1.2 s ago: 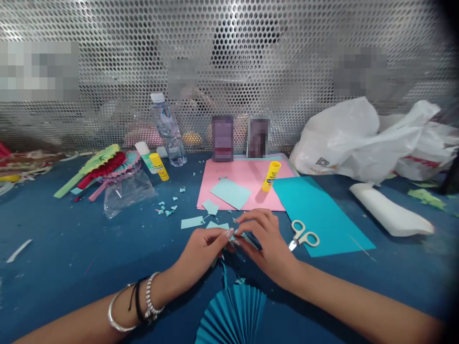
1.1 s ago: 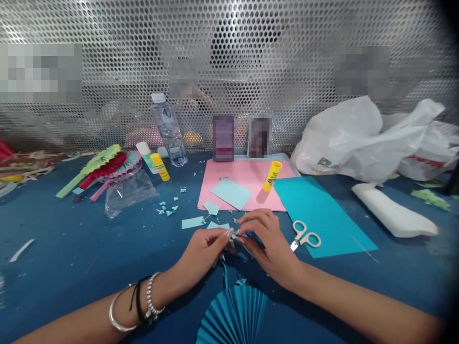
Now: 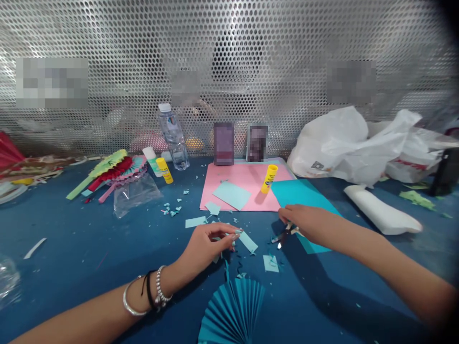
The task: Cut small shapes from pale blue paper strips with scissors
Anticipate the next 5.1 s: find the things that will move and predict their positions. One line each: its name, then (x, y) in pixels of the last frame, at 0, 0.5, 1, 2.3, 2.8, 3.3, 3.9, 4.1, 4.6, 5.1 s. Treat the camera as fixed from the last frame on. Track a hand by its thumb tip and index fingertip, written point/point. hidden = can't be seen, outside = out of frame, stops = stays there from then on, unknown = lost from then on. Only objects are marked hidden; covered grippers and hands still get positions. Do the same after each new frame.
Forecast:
white-handled scissors: (288, 232) (286, 228) (247, 219) (251, 244) (257, 254) (256, 258) (258, 257) stops
small folded pale blue paper piece: (237, 233) (235, 234) (224, 213) (228, 225) (238, 241) (241, 245) stops
left hand: (238, 234)/(240, 237) (239, 238)/(243, 230) (224, 215)/(227, 213) (230, 226)/(234, 222) (241, 244)/(241, 241) (245, 249)/(242, 244) (246, 250)/(245, 248) (245, 249)/(246, 248) (245, 249)/(250, 252) (245, 248)/(244, 245)
right hand: (307, 226)/(288, 227) (301, 218)/(286, 221) (247, 228)/(246, 224) (255, 266)/(255, 260) (259, 278)/(252, 269) (251, 281)/(261, 273) (253, 269)/(263, 272) (253, 271)/(262, 275) (255, 275)/(269, 276) (256, 270)/(271, 270)

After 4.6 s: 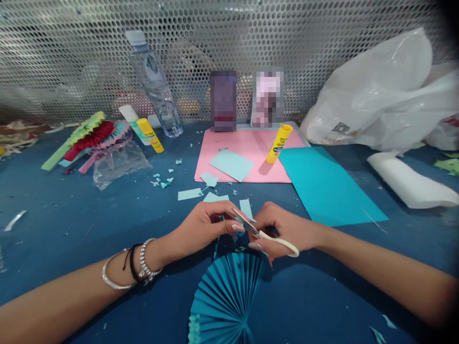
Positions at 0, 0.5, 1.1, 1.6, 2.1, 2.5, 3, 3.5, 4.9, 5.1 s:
white-handled scissors: (260, 233) (261, 232) (255, 232) (256, 232) (254, 230) (253, 230) (254, 231) (254, 233) (266, 243) (267, 242)
small folded pale blue paper piece: (240, 223) (241, 221) (241, 218) (239, 219) (236, 217) (236, 216) (233, 219) (232, 221) (232, 238) (233, 238)
left hand: (244, 226)/(249, 228) (243, 225)/(242, 220) (242, 223)/(239, 242) (241, 226)/(240, 247) (237, 226)/(236, 245) (238, 222)/(236, 243) (236, 222)/(228, 251) (236, 224)/(223, 253) (226, 248)/(210, 246) (225, 248)/(210, 246)
right hand: (254, 252)/(270, 252) (256, 247)/(273, 247) (247, 244)/(255, 246) (249, 246)/(257, 249) (245, 243)/(249, 245) (244, 244)/(245, 244) (246, 246)/(262, 247) (247, 250)/(261, 251) (270, 241)/(276, 243) (273, 240)/(279, 243)

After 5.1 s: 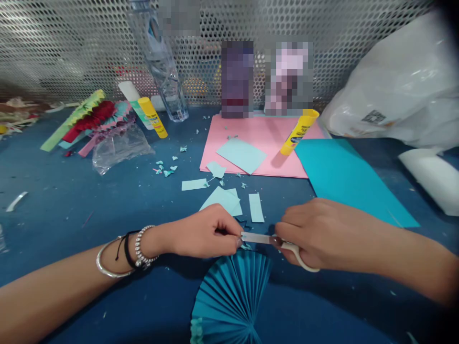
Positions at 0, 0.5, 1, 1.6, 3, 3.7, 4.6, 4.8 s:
white-handled scissors: (278, 242) (277, 246) (276, 248) (275, 247) (276, 244) (298, 208) (268, 212) (268, 212)
left hand: (232, 246)/(216, 244) (232, 248)/(216, 243) (231, 250)/(215, 243) (231, 251)/(215, 246) (233, 248)/(216, 254) (242, 243)/(219, 251) (240, 235)/(230, 251) (240, 243)/(233, 255)
right hand: (286, 241)/(292, 244) (280, 244)/(288, 245) (280, 246)/(287, 247) (278, 245)/(287, 246) (283, 245)/(291, 244) (306, 218)/(286, 201) (247, 234)/(257, 260) (246, 240)/(259, 268)

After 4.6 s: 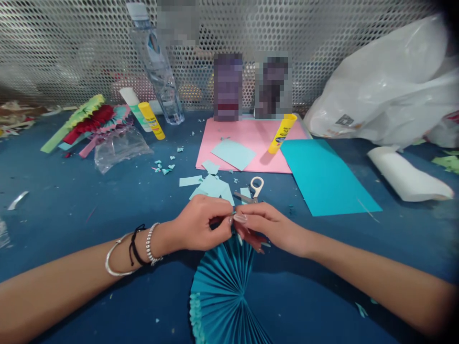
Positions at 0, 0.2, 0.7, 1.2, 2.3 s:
right hand: (237, 216)/(245, 238) (236, 223)/(247, 245) (237, 223)/(246, 246) (237, 224)/(245, 247) (241, 229)/(247, 247)

